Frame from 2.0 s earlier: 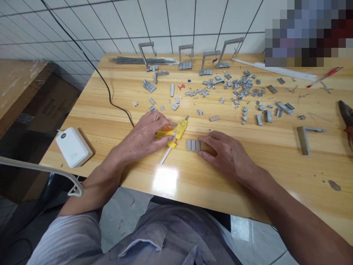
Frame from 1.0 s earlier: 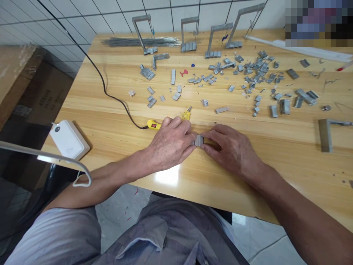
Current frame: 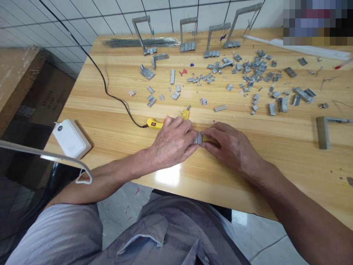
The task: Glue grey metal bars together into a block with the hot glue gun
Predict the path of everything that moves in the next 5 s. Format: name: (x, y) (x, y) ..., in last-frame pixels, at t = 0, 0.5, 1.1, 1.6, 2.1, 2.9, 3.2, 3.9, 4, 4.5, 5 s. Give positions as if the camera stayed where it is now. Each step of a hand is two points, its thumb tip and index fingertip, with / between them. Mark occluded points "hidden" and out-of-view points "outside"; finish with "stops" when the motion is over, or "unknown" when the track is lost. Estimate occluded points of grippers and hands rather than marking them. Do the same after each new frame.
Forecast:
block of grey metal bars: (197, 138) (198, 138) (196, 139) (195, 140) (195, 141) (199, 148) (197, 147) (196, 144) (195, 144) (197, 145) (198, 144)
left hand: (197, 143)/(191, 138) (197, 142)/(191, 140) (197, 146)/(194, 130) (191, 142)/(190, 136) (193, 144)/(193, 136) (195, 151)/(197, 141) (197, 149)/(194, 141) (196, 147)/(192, 140) (196, 147)/(192, 139) (198, 149)/(192, 142) (199, 148)/(194, 144)
right hand: (206, 140)/(201, 135) (204, 140)/(201, 136) (207, 140)/(203, 134) (203, 141)/(199, 136) (207, 137)/(202, 134) (208, 138)/(211, 144) (223, 129)/(221, 120) (208, 136)/(204, 137) (205, 143)/(202, 136) (210, 143)/(204, 140) (207, 146)/(202, 141)

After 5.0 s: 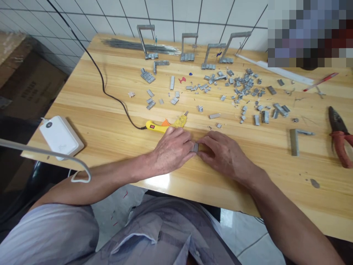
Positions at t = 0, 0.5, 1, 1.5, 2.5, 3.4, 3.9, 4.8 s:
light grey metal bar: (275, 113) (275, 113) (275, 113) (275, 113) (275, 113) (275, 113) (257, 121) (211, 141)
left hand: (194, 151)/(190, 148) (187, 150)/(185, 145) (189, 149)/(187, 143) (190, 144)/(188, 136) (182, 134)/(184, 134) (174, 121)/(175, 127) (177, 127)/(179, 130) (209, 136)/(203, 138)
right hand: (202, 150)/(197, 144) (201, 149)/(196, 145) (200, 149)/(196, 144) (200, 146)/(196, 142) (198, 148)/(197, 138) (297, 115)/(291, 118) (283, 120)/(280, 124) (215, 145)/(212, 140)

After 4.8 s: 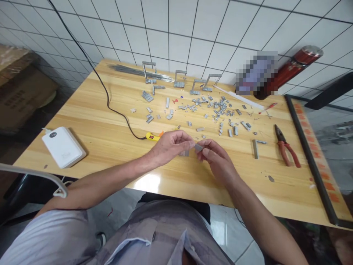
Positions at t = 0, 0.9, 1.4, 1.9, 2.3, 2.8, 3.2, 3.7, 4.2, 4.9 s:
light grey metal bar: (198, 148) (198, 145) (197, 146) (222, 146) stops
dark grey metal bar: (239, 112) (239, 112) (239, 112) (239, 112) (239, 112) (239, 112) (239, 112) (239, 112) (225, 125) (191, 151)
left hand: (197, 144)/(192, 145) (198, 144)/(191, 151) (197, 145)/(193, 150) (186, 133)/(184, 132) (173, 129)/(176, 129) (176, 136)/(182, 137) (177, 137)/(183, 138) (178, 138)/(184, 138) (181, 141)/(183, 141) (185, 155)/(182, 150)
right hand: (201, 150)/(199, 147) (197, 150)/(199, 142) (197, 151)/(198, 142) (223, 149)/(220, 143) (225, 149)/(223, 143) (257, 124)/(254, 125) (254, 123)/(252, 125) (242, 112)/(242, 113) (227, 125)/(223, 121) (195, 156)/(192, 149)

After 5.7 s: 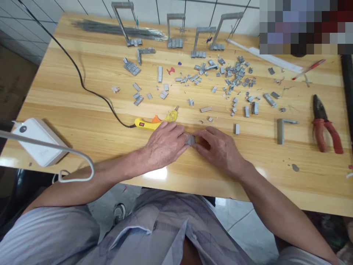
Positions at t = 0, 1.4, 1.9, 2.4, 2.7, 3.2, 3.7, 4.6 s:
dark grey metal bar: (193, 140) (203, 138) (206, 125) (206, 129) (204, 131) (203, 133) stops
left hand: (188, 143)/(184, 138) (159, 119)/(161, 115) (167, 125)/(163, 128) (173, 133)/(160, 135) (174, 134)/(168, 130) (173, 135)/(169, 128) stops
right hand: (196, 143)/(193, 136) (206, 139)/(203, 130) (206, 129)/(204, 120) (205, 135)/(202, 125) (203, 137)/(200, 127) (200, 139)/(200, 129) stops

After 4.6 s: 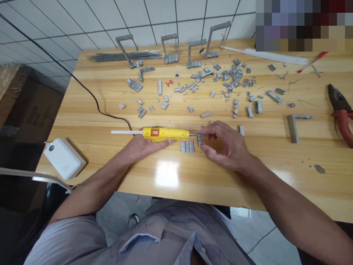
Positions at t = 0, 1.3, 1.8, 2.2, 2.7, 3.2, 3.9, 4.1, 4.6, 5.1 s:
left hand: (173, 142)/(171, 135) (172, 142)/(171, 137) (172, 142)/(171, 136) (172, 142)/(171, 137) (172, 142)/(171, 136) (172, 142)/(171, 137) (173, 142)/(171, 137) (173, 143)/(170, 138) (174, 145)/(170, 142) (174, 146)/(167, 144)

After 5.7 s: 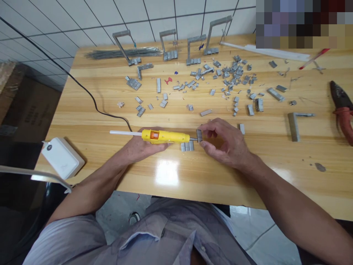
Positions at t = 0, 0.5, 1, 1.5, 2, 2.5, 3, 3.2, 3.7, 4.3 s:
yellow hot glue gun: (164, 136) (164, 136) (164, 136) (160, 127) (158, 124) stops
dark grey metal bar: (200, 135) (200, 135) (200, 135) (201, 134) (199, 144) (196, 144) stops
left hand: (173, 145)/(164, 144) (172, 146)/(166, 143) (173, 145)/(164, 143) (164, 130)/(157, 133) (153, 131)/(155, 118) (190, 149)/(188, 143) stops
right hand: (201, 142)/(198, 132) (202, 141)/(198, 131) (202, 141)/(197, 132) (204, 140)/(200, 131) (204, 145)/(198, 141) (200, 146)/(195, 140) (200, 145)/(194, 141) (200, 146)/(194, 142) (200, 147)/(194, 140) (200, 146)/(196, 143)

